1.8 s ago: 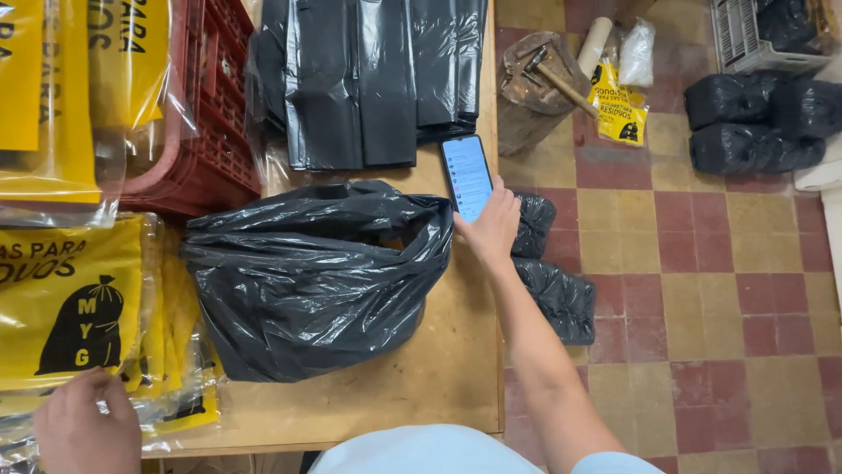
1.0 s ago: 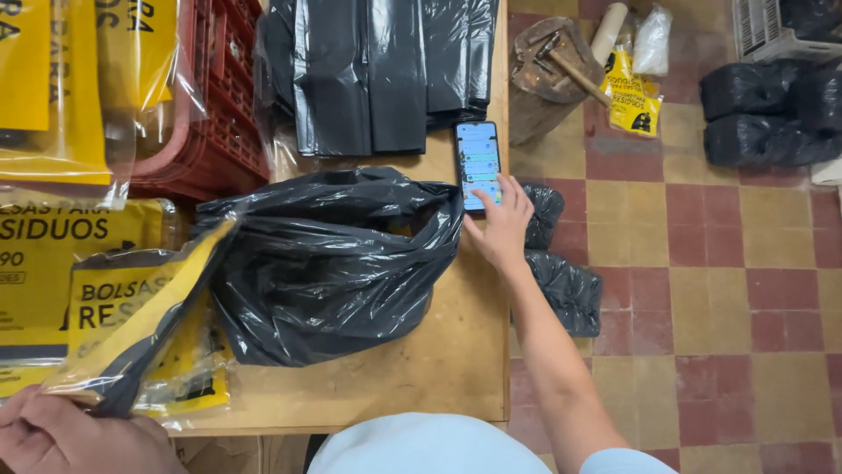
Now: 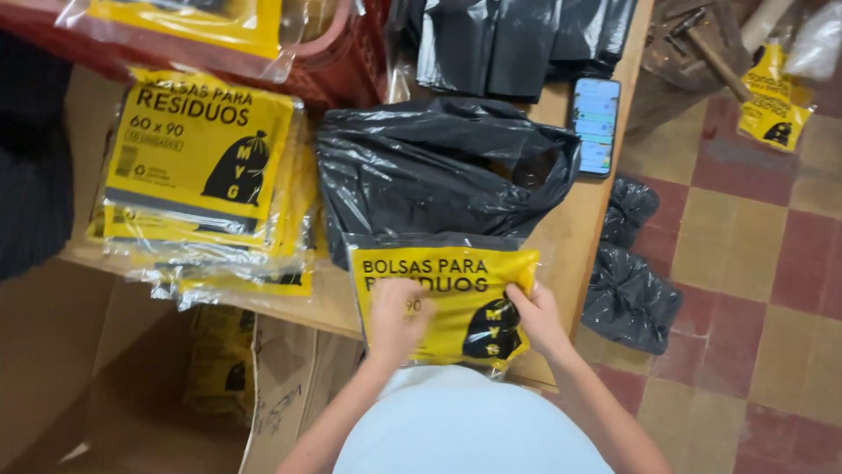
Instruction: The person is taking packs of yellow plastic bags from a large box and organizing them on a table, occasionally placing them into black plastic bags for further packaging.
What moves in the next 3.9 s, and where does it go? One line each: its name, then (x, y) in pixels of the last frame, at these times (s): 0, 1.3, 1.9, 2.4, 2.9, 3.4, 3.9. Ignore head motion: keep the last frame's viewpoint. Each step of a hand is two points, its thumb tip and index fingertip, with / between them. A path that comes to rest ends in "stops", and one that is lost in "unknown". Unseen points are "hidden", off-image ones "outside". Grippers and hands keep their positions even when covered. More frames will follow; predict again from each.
yellow pack of trash bags: (445, 303) (467, 318) stops
bunch of yellow trash bag packs: (197, 151) (197, 151) (197, 151) (197, 151) (197, 151) (213, 148) (213, 179)
left hand: (432, 306)/(429, 297) (389, 240)/(387, 204) (278, 162)/(271, 190) (275, 160)/(280, 182) (165, 191)/(150, 193) (167, 163)/(141, 156) (140, 174)/(134, 173)
right hand: (506, 288)/(501, 278) (492, 250)/(506, 226) (559, 158)/(580, 153) (581, 156)/(595, 144) (452, 317)/(449, 303) (255, 216)/(282, 179) (258, 212)/(281, 193)

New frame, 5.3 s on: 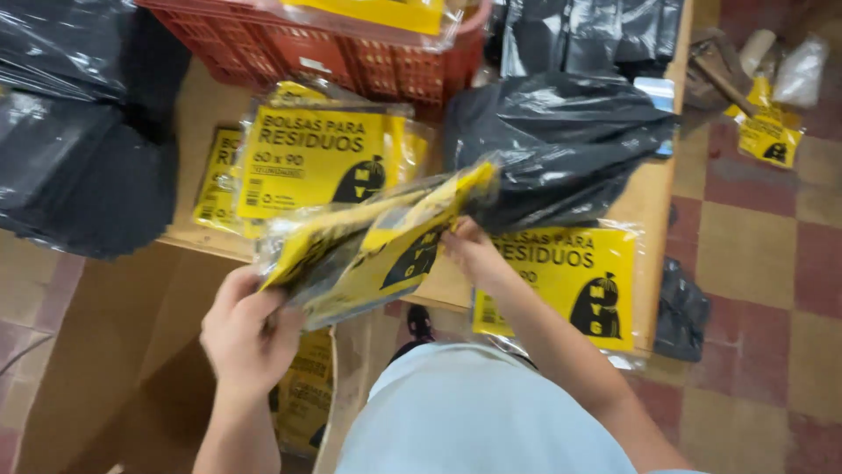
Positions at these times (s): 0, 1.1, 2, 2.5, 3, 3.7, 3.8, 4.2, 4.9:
bunch of yellow trash bag packs: (382, 244) (574, 290) (583, 291) (593, 289) stops
bunch of yellow trash bag packs: (320, 165) (320, 165) (320, 165) (320, 165) (324, 168) (317, 185) (318, 182) (331, 224) (450, 314)
left hand: (291, 293)/(282, 297) (502, 284)/(484, 274) (525, 277)/(498, 272) (492, 270)/(474, 256) (282, 174)/(245, 173) (275, 181)/(260, 189) (277, 180)/(263, 180) (298, 243)/(261, 253) (423, 346)/(385, 341)
right hand: (436, 226)/(440, 224) (640, 290)/(640, 279) (637, 300)/(655, 300) (573, 301)/(586, 270) (410, 270)/(403, 254) (354, 229)/(345, 201) (359, 226)/(350, 197) (373, 221)/(386, 189) (531, 277)/(527, 275)

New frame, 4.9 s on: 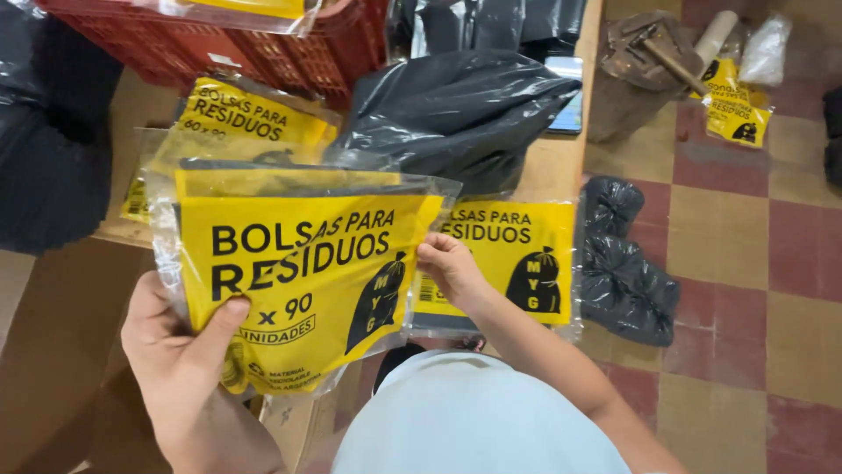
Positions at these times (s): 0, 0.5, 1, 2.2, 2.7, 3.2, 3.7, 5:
bunch of yellow trash bag packs: (303, 279) (348, 279) (498, 274) (501, 260) stops
bunch of yellow trash bag packs: (247, 134) (247, 134) (247, 134) (247, 134) (261, 151) (271, 160) (248, 169) (295, 311)
left hand: (240, 301)/(200, 298) (274, 295)/(249, 279) (422, 266)/(421, 254) (216, 149)/(201, 151) (219, 156)/(205, 139) (229, 148)/(221, 143) (205, 176)/(201, 183) (182, 348)/(136, 313)
right hand: (414, 249)/(413, 247) (469, 247)/(470, 246) (560, 239)/(567, 230) (440, 246)/(439, 248) (282, 219)/(283, 182) (301, 226)/(308, 211) (297, 226)/(302, 209) (440, 265)/(423, 269)

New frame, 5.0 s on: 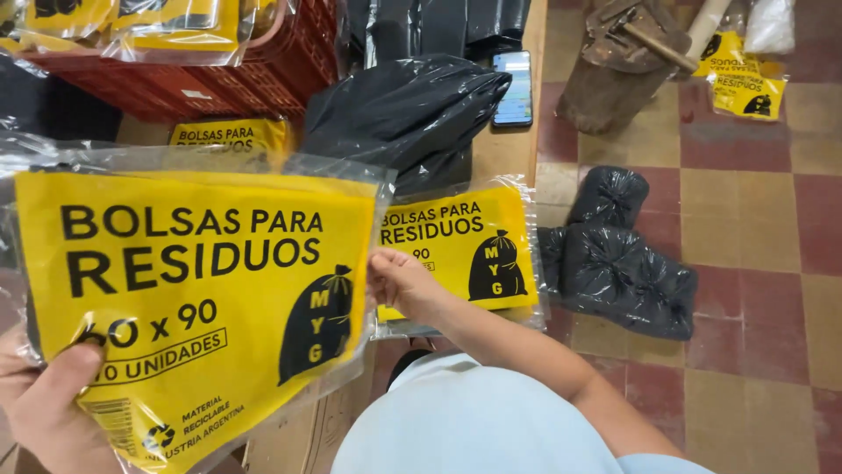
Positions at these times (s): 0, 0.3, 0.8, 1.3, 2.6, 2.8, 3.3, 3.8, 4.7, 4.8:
bunch of yellow trash bag packs: (197, 303) (186, 316) (198, 326) (171, 335) (219, 320) (286, 289) (455, 253) (463, 252) stops
bunch of yellow trash bag packs: (230, 140) (230, 140) (230, 140) (230, 140) (230, 140) (230, 140) (230, 140) (230, 140) (209, 180) (208, 178)
left hand: (96, 338)/(62, 310) (76, 359)/(32, 349) (85, 382)/(68, 366) (19, 398)/(22, 379) (126, 374)/(109, 377) (220, 320)/(205, 295) (378, 264)/(356, 264) (202, 171)/(171, 169) (179, 192)/(176, 192) (174, 192)/(173, 189)
right hand: (366, 259)/(354, 264) (347, 278)/(345, 276) (353, 280)/(363, 272) (352, 293)/(344, 289) (371, 264)/(377, 264) (412, 239)/(420, 219) (515, 219)/(532, 194) (278, 259)/(270, 255) (269, 180)/(274, 182) (272, 185)/(279, 188)

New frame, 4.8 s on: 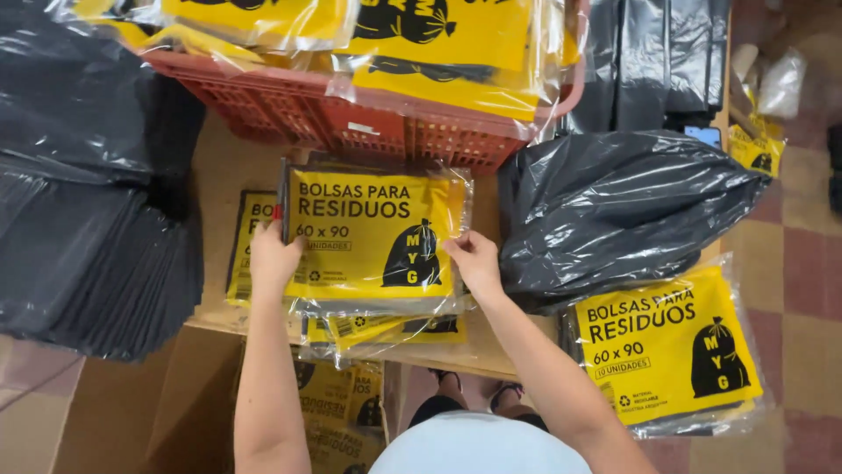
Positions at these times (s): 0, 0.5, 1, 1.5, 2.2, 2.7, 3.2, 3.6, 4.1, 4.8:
bunch of yellow trash bag packs: (372, 234) (379, 234) (373, 267) (395, 239) (399, 251) (378, 244) (412, 303) (538, 415) (718, 374) (657, 337)
left hand: (306, 241)/(294, 233) (323, 241)/(310, 233) (316, 279)/(299, 263) (339, 225)/(309, 213) (339, 226)/(317, 217) (336, 225)/(308, 205) (352, 387)/(345, 376) (434, 455)/(385, 426) (619, 351)/(604, 346) (618, 350)/(598, 335)
right hand: (441, 245)/(448, 248) (449, 248)/(455, 245) (447, 276)/(455, 276) (432, 278)/(456, 259) (431, 294)/(453, 264) (418, 277)/(446, 249) (424, 293)/(418, 275) (660, 373)/(654, 356) (778, 326)/(775, 318) (703, 294)/(678, 314)

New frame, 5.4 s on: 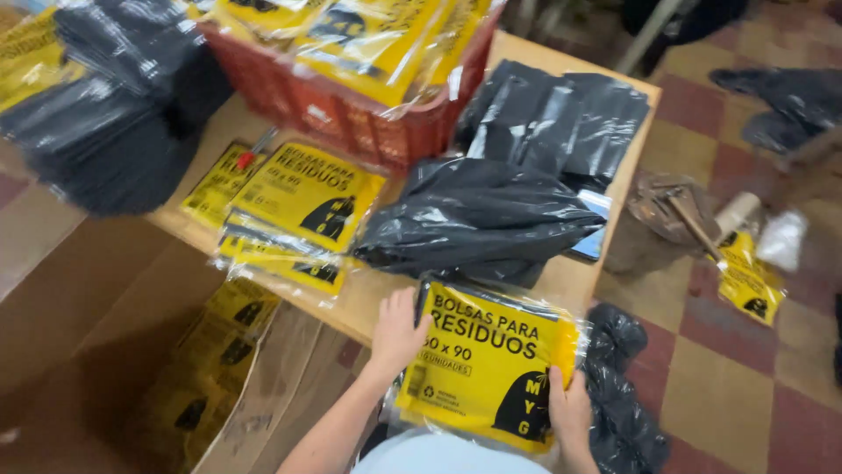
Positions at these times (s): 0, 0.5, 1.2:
large black plastic bag: (476, 221) (476, 213) (468, 203)
left hand: (428, 314)/(419, 292) (449, 222)/(449, 219) (389, 302)/(383, 303)
right hand: (559, 365)/(558, 371) (482, 240)/(496, 228) (587, 330)/(609, 325)

